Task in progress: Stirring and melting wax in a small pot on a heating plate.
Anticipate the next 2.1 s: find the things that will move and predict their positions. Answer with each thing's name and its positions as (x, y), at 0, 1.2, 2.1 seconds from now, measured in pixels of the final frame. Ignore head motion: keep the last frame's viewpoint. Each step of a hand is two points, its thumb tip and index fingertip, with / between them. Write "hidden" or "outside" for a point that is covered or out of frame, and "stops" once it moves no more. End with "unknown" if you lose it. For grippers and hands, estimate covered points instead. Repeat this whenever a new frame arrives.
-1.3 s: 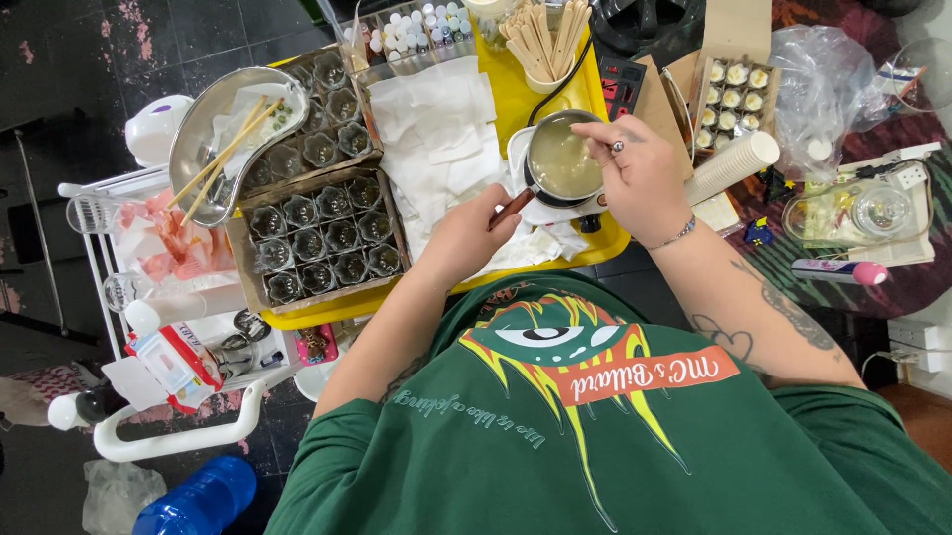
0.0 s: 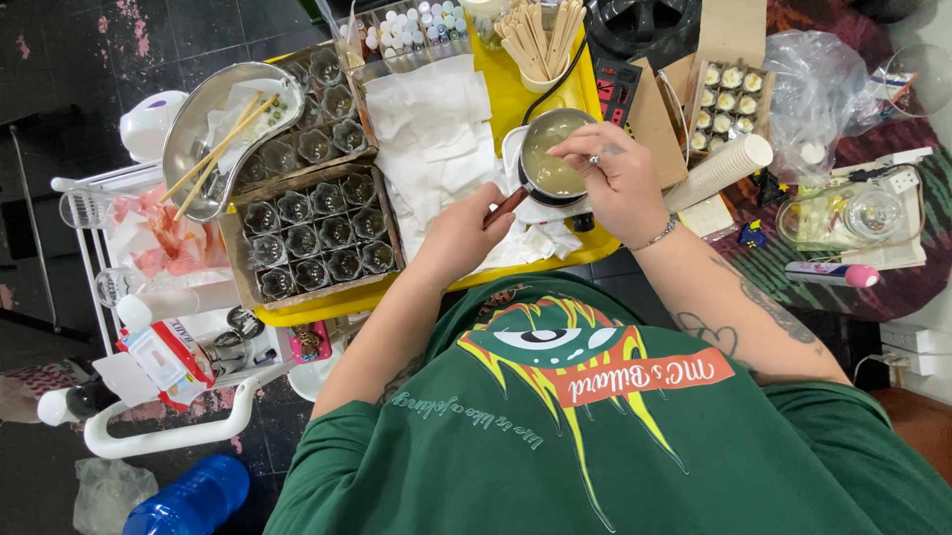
right hand: (570, 154)/(559, 151) (574, 153)/(556, 149) (591, 145)/(578, 142)

